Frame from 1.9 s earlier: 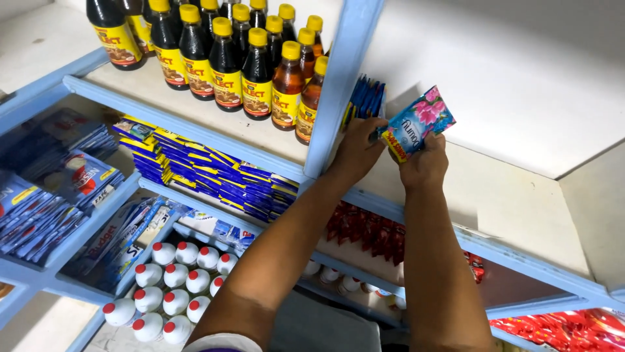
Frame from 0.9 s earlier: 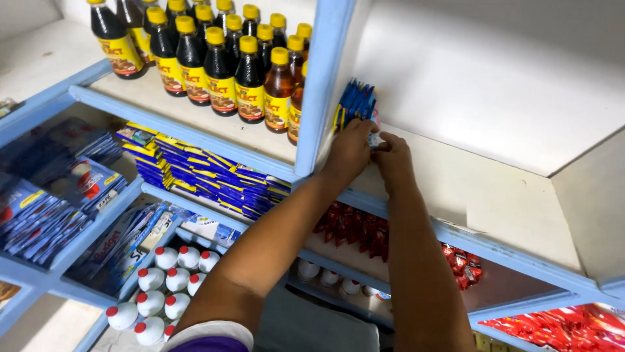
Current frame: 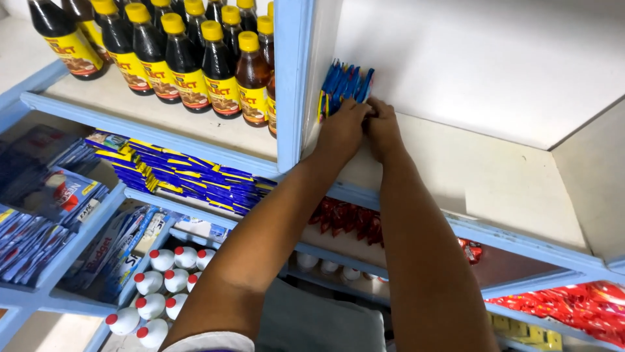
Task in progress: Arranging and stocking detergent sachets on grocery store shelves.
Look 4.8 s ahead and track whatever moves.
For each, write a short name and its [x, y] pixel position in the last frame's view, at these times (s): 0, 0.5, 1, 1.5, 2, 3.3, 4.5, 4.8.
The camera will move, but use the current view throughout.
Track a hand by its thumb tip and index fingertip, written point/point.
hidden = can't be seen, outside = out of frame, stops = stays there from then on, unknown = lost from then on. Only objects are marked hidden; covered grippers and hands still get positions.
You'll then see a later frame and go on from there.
blue floral Downy sachet: [367, 88] [369, 85] [374, 84] [372, 83] [388, 109] stops
left hand: [360, 120]/[368, 111] [364, 113]/[367, 108] [371, 113]/[375, 106] [372, 115]/[377, 108] [366, 136]/[376, 129] [363, 336]/[373, 334] outside outside
right hand: [362, 118]/[359, 106] [368, 104]/[371, 94] [379, 102]/[379, 92] [377, 105]/[379, 95] [390, 166]/[388, 152] outside outside outside

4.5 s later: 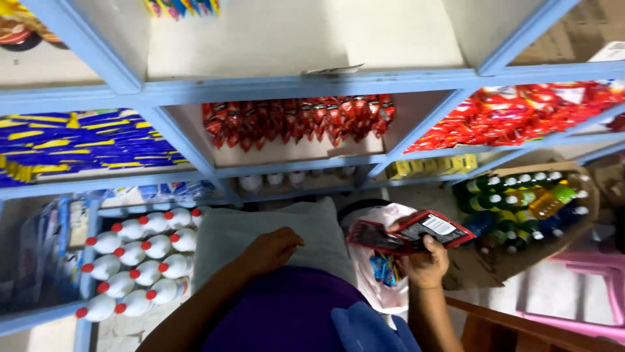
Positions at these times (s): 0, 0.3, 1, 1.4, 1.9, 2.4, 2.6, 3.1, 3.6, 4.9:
red Downy sachet strip: [412, 234] [358, 233] [301, 226] [281, 223] [303, 235] [393, 167] [422, 107] outside outside outside
left hand: [294, 249]/[301, 246] [293, 257]/[301, 240] [277, 254]/[286, 243] [272, 228]/[269, 216] [290, 232]/[297, 220] [360, 146]/[367, 138] [381, 83]/[391, 69] [367, 2]/outside [374, 14]/outside [376, 15]/outside
right hand: [426, 236]/[414, 219] [400, 216]/[367, 200] [332, 188]/[310, 188] [304, 224]/[282, 214] [309, 242]/[303, 230] [397, 191]/[402, 175] [433, 129]/[437, 123] outside outside outside

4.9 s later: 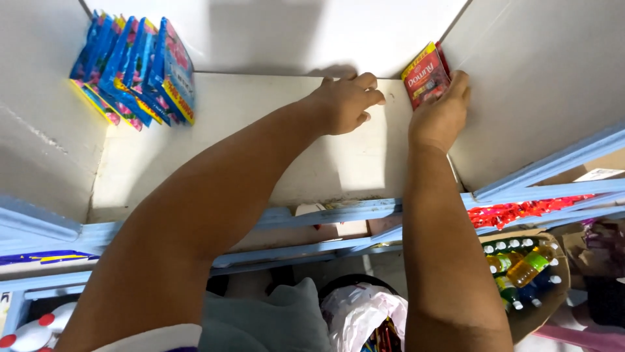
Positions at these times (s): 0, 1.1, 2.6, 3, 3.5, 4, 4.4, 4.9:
red Downy sachet strip: [426, 76] hidden hidden hidden [425, 57] stops
red Downy sachet strip: hidden hidden [391, 310] [398, 328] outside [246, 346] [261, 336] outside
left hand: [365, 120]/[380, 101] [287, 192]/[303, 173] outside/[281, 345] outside/[293, 347] outside [218, 337]/[226, 326] [225, 343]/[242, 332] [282, 344]/[293, 330]
right hand: [436, 98]/[453, 73] [437, 237]/[443, 232] [385, 322]/[386, 321] [423, 340]/[418, 330] outside [265, 315]/[251, 307] [282, 316]/[273, 302] [308, 345]/[300, 335]

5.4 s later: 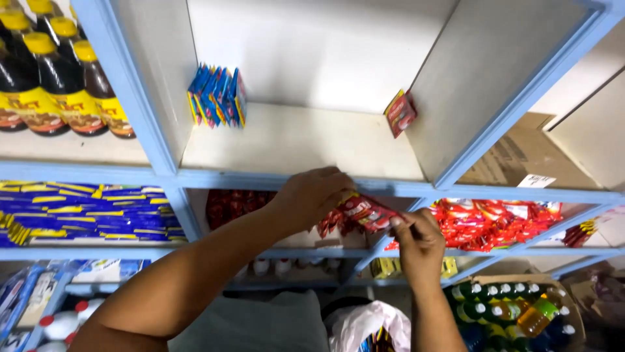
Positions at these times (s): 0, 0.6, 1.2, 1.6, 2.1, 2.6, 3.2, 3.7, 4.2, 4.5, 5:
red Downy sachet strip: [367, 211] [372, 116] [387, 109] [386, 102] [388, 104] [392, 107] [385, 114] stops
left hand: [342, 196]/[350, 189] [355, 120]/[360, 89] [361, 138]/[374, 121] [368, 138]/[379, 115] [365, 138]/[374, 123] [360, 126]/[367, 115] [271, 181]/[286, 157] [261, 199]/[266, 168] [239, 200]/[244, 174] stops
right hand: [392, 221]/[392, 220] [393, 117]/[392, 122] [398, 112]/[397, 117] [395, 112]/[407, 99] [380, 125]/[379, 120] [378, 130]/[385, 119] [389, 182]/[388, 174] outside [379, 345]/[382, 348] [378, 344]/[385, 347] [387, 350]/[386, 348]

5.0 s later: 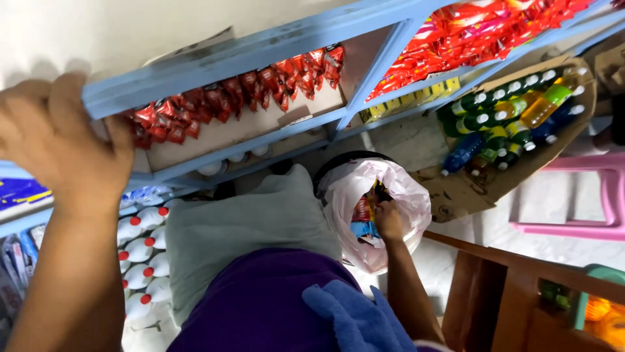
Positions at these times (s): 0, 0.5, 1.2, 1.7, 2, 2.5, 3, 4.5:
red Downy sachet strip: [365, 207] [370, 212] [169, 244] [187, 238] [202, 229] [233, 207] [248, 249] [243, 255]
left hand: [103, 139]/[81, 100] [127, 162]/[109, 134] [173, 264]/[173, 231] [174, 235]/[178, 212] [178, 230]/[180, 210] [203, 254]/[207, 238] [219, 261]/[222, 247] [206, 264]/[210, 253]
right hand: [379, 209]/[378, 207] [387, 215]/[385, 214] [180, 214]/[178, 218] [193, 218]/[186, 188] [204, 231]/[200, 219] [252, 182]/[237, 180] [255, 233]/[238, 240] [265, 248]/[264, 243]

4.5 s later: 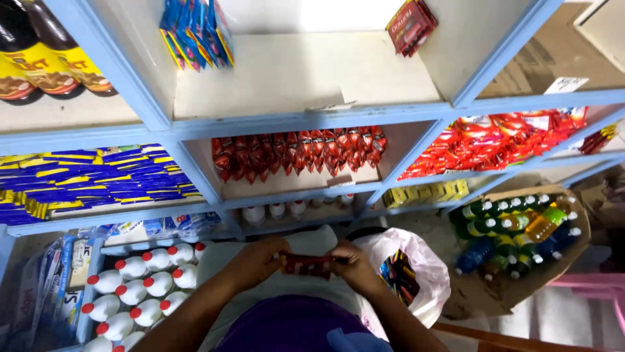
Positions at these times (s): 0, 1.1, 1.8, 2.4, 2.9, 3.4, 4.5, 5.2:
red Downy sachet strip: [310, 265] [388, 33] [395, 14] [392, 19] [400, 54] [400, 54] [400, 54] hidden
left hand: [284, 262]/[287, 256] [365, 36]/[374, 1] [376, 61]/[389, 30] [371, 72]/[386, 40] [358, 73]/[373, 45] [175, 200]/[175, 199] [254, 249]/[257, 244] [314, 261]/[322, 256]
right hand: [325, 265]/[325, 261] [403, 43]/[404, 45] [403, 30]/[418, 19] [396, 37]/[419, 15] [415, 49]/[430, 35] [385, 280]/[386, 274] [389, 258]/[398, 256] [393, 272]/[392, 279]

